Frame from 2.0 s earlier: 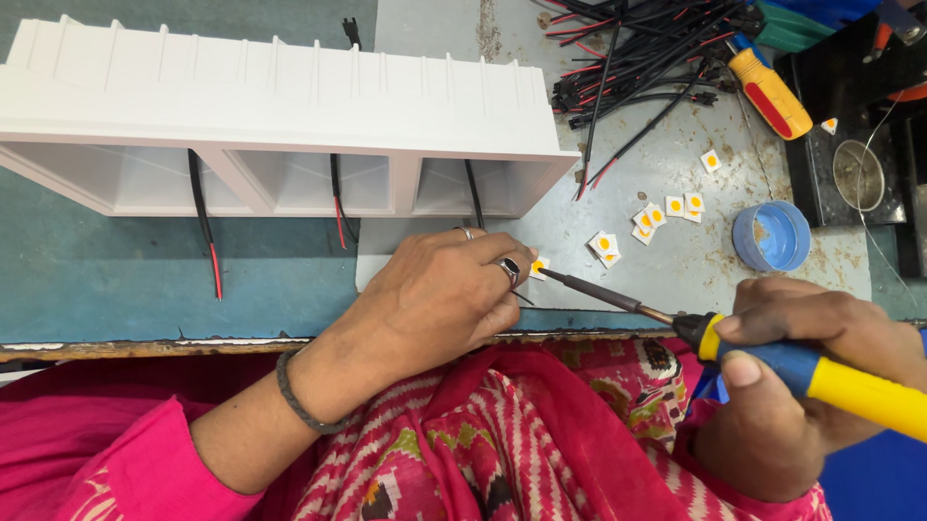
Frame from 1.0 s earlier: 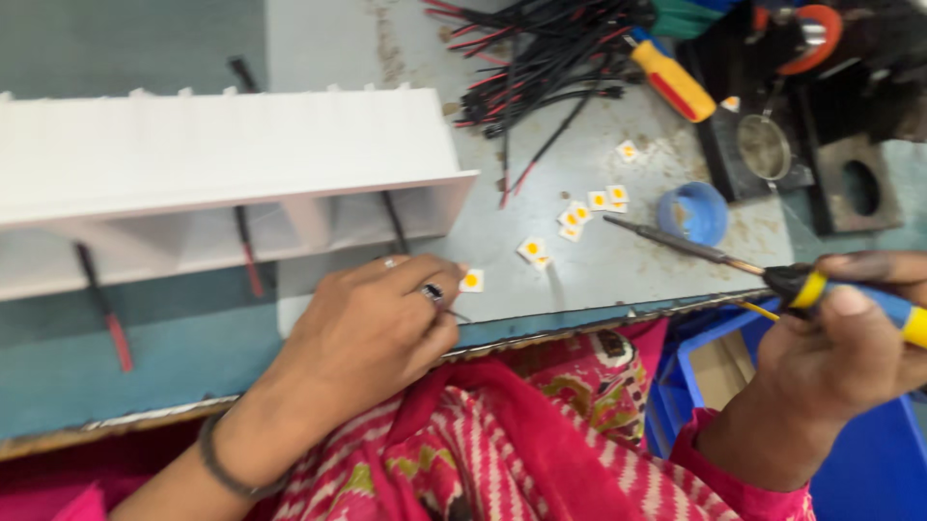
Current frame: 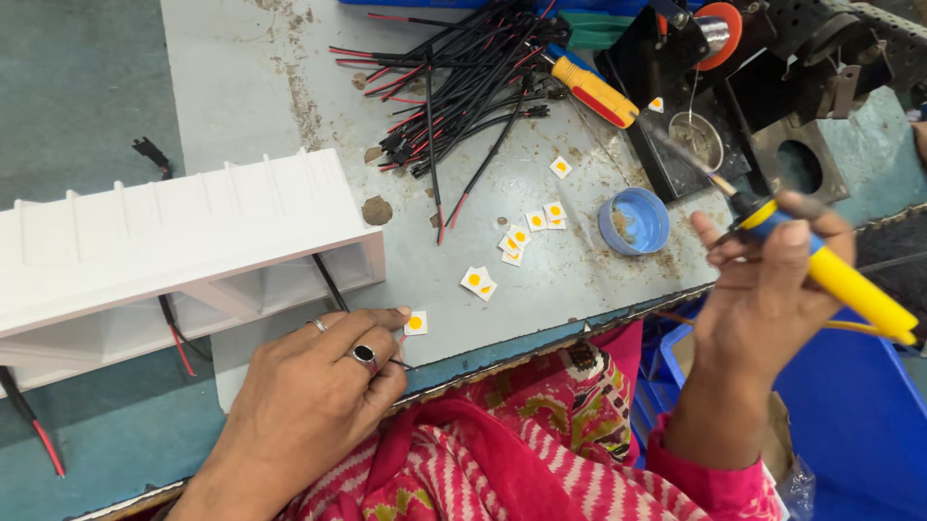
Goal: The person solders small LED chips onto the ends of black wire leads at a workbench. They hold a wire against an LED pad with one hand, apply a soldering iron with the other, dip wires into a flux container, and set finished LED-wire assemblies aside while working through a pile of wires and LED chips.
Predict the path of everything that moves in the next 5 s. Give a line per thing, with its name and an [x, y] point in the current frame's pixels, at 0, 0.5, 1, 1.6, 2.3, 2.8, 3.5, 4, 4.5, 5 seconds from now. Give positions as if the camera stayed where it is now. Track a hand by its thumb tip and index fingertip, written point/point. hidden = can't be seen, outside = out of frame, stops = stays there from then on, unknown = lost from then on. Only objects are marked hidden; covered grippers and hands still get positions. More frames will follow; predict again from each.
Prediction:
yellow and blue soldering iron: [771, 226] [762, 270] [705, 245] [702, 237] [627, 345] [627, 341] [662, 321] [508, 281] [515, 269] [513, 261]
white and yellow LED chip: [416, 323] [416, 323] [416, 323] [416, 323] [416, 323] [416, 323] [416, 323] [441, 344] [446, 350] [437, 339]
black wire lead with red tip: [332, 284] [330, 284] [335, 282] [336, 280] [344, 273] [344, 273] [342, 274] [346, 262] [351, 267] [357, 269]
left hand: [395, 365]/[386, 346] [394, 366]/[388, 346] [402, 367]/[390, 349] [407, 365]/[394, 339] [419, 360]/[402, 348] [419, 360]/[405, 346] [419, 363]/[404, 349] [412, 345]/[404, 340] [430, 366]/[436, 351] [428, 370]/[421, 358]
right hand: [799, 229]/[791, 212] [792, 262]/[777, 252] [691, 230]/[697, 225] [695, 219]/[701, 215] [600, 339]/[610, 318] [598, 335]/[608, 313] [660, 328]/[661, 296] [485, 323]/[486, 313] [456, 332]/[496, 306] [454, 329]/[494, 291]

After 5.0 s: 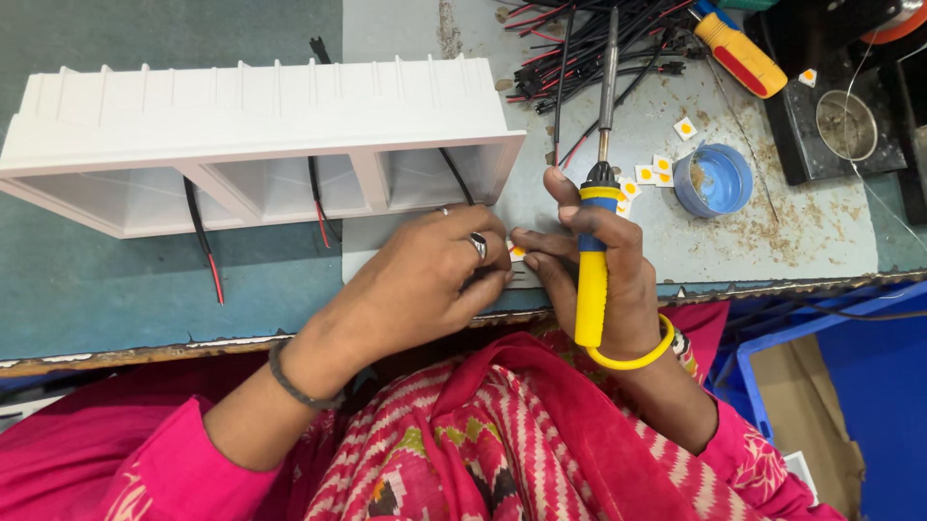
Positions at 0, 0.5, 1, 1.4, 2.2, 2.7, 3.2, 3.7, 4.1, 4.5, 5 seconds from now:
yellow and blue soldering iron: [600, 197] [599, 201] [594, 193] [597, 193] outside outside outside outside [711, 288] [700, 278] [701, 277]
white and yellow LED chip: [516, 252] [511, 250] [512, 241] [515, 234] stops
black wire lead with red tip: [458, 177] [452, 185] [458, 184] [462, 187] [442, 189] [436, 196] [439, 193] [449, 188] [463, 183] stops
left hand: [501, 280]/[497, 268] [488, 272]/[481, 261] [496, 276]/[487, 264] [492, 269]/[485, 255] [475, 270]/[474, 254] [466, 268]/[452, 268] [469, 264]/[452, 268] [482, 270]/[472, 261] [499, 266]/[492, 255] stops
right hand: [528, 256]/[577, 219] [524, 254]/[573, 222] [519, 255]/[570, 215] [522, 254]/[570, 213] outside outside outside outside [712, 283]/[722, 273] [684, 270]/[697, 254] [676, 266]/[689, 254]

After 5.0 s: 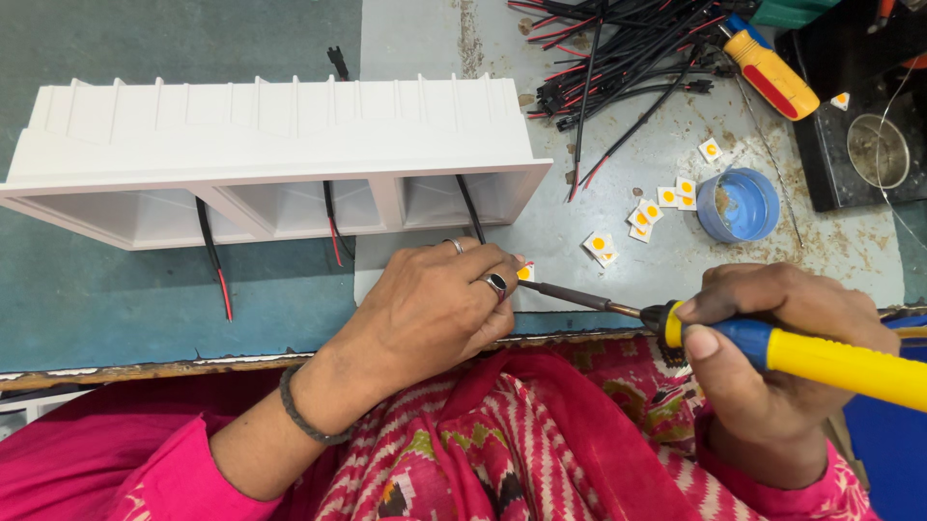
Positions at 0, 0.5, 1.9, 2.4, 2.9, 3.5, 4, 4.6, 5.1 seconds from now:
yellow and blue soldering iron: [718, 333] [733, 329] [737, 323] [735, 326] [727, 324] [738, 325] [728, 322] [786, 330] [858, 318]
white and yellow LED chip: [524, 272] [524, 272] [524, 272] [524, 272] [524, 272] [524, 272] [524, 272] [524, 272] [555, 245]
black wire lead with red tip: [472, 210] [471, 207] [474, 204] [472, 206] [475, 204] [471, 204] [471, 208] [473, 209] [490, 190]
left hand: [504, 307]/[503, 284] [506, 305]/[497, 291] [507, 303]/[501, 286] [506, 302]/[502, 284] [509, 303]/[507, 283] [506, 303]/[501, 286] [505, 301]/[502, 286] [509, 300]/[497, 294] [532, 256]/[520, 250]
right hand: [693, 320]/[706, 305] [708, 313]/[722, 306] [713, 307]/[729, 306] [713, 314]/[728, 309] [699, 312]/[716, 302] [715, 309]/[731, 307] [709, 311]/[721, 305] [814, 334]/[804, 322] [907, 369]/[878, 320]

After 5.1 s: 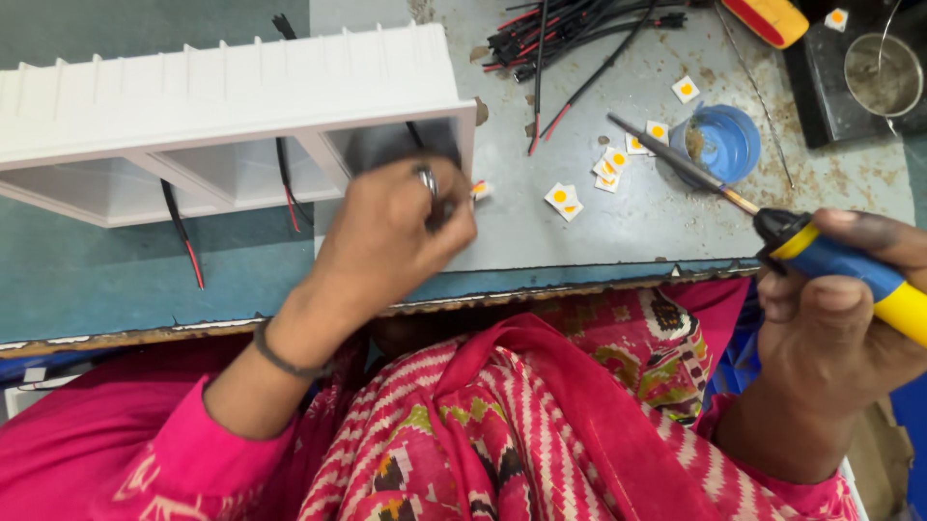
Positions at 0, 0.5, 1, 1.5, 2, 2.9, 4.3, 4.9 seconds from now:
yellow and blue soldering iron: [804, 243] [810, 244] [824, 233] [822, 246] [550, 165] [551, 128] [599, 133] [847, 140]
white three-compartment light housing: [235, 126] [240, 62] [215, 72] [237, 113] [282, 135] [243, 116] stops
white and yellow LED chip: [481, 190] [495, 150] stops
black wire lead with red tip: [417, 139] [440, 119] stops
black wire lead with red tip: [287, 182] [287, 182] [279, 86] [314, 129] [344, 164] [345, 154] [345, 157] [337, 155]
left hand: [463, 204]/[450, 198] [333, 167]/[361, 150] [297, 160]/[297, 147] [407, 190]/[407, 179] [422, 221]/[423, 213] [423, 222]/[413, 207] [424, 217]/[414, 205] [420, 214]/[423, 206]
right hand: [845, 291]/[834, 246] [835, 292]/[795, 290] [838, 299]/[809, 316] [769, 295]/[786, 287] [478, 230]/[515, 187] [464, 220]/[520, 166] [485, 205]/[547, 153] [647, 190]/[778, 159]

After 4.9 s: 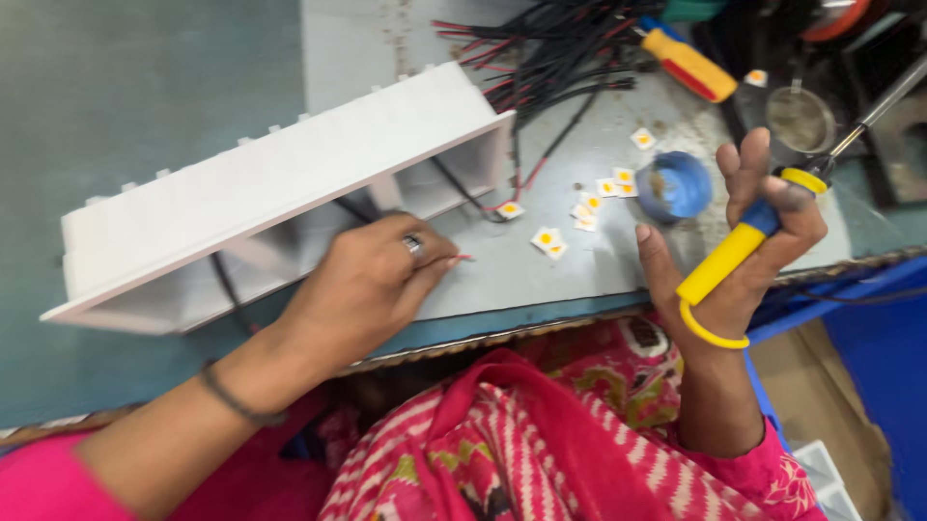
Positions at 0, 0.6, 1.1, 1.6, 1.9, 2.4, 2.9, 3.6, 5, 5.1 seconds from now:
yellow and blue soldering iron: [800, 182] [744, 187] [637, 205] [636, 205] [645, 210] [651, 212] [626, 231] [619, 241] [613, 252] [610, 250]
blue flux cap: [674, 187] [619, 215] [520, 234] [518, 234] [521, 234] [526, 230] [511, 236] [506, 240] stops
right hand: [641, 229]/[750, 199] [591, 247]/[701, 200] [501, 265]/[591, 226] [501, 268]/[590, 229] [504, 271]/[598, 228] [510, 271]/[603, 235] [493, 267]/[574, 249] [489, 273]/[563, 261] [489, 275]/[560, 268] [489, 273]/[559, 268]

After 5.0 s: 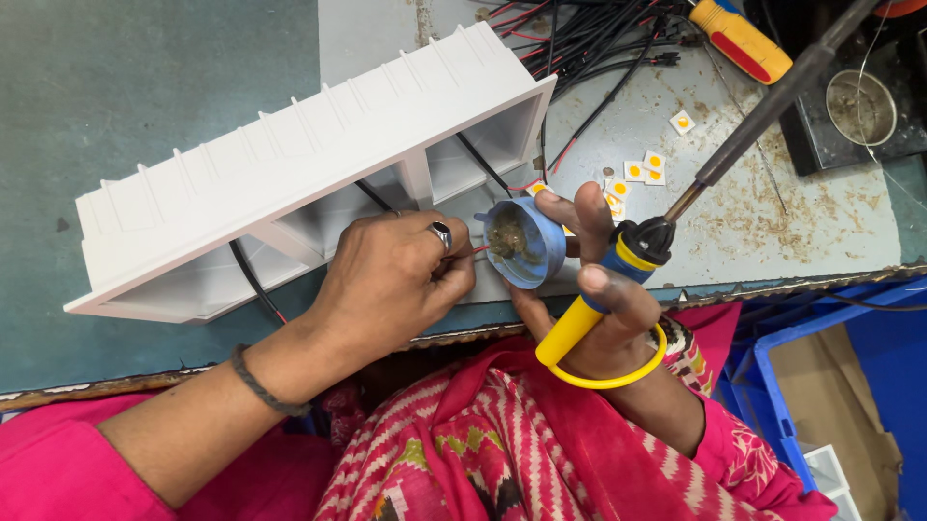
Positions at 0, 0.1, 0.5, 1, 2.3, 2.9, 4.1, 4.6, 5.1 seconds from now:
yellow and blue soldering iron: [637, 255] [635, 253] [636, 252] [769, 238] [620, 194] [619, 195] [589, 192] [589, 199] [866, 218]
white and yellow LED chip: hidden hidden hidden [570, 231] [514, 223] [499, 254] stops
blue flux cap: [524, 242] [523, 242] [527, 241] [621, 224] [752, 189] stops
left hand: [465, 261]/[453, 254] [464, 262]/[452, 256] [466, 262]/[455, 259] [468, 263]/[455, 257] [462, 246]/[456, 240] [473, 254]/[459, 242] [468, 280]/[465, 257] [461, 286]/[462, 263] [462, 285]/[458, 267]
right hand: [503, 269]/[580, 271] [502, 267]/[579, 271] [506, 267]/[583, 269] [591, 260]/[723, 249] [524, 244]/[570, 212] [510, 274]/[570, 230] [502, 265]/[549, 219] [510, 267]/[555, 225] [732, 233]/[838, 224]

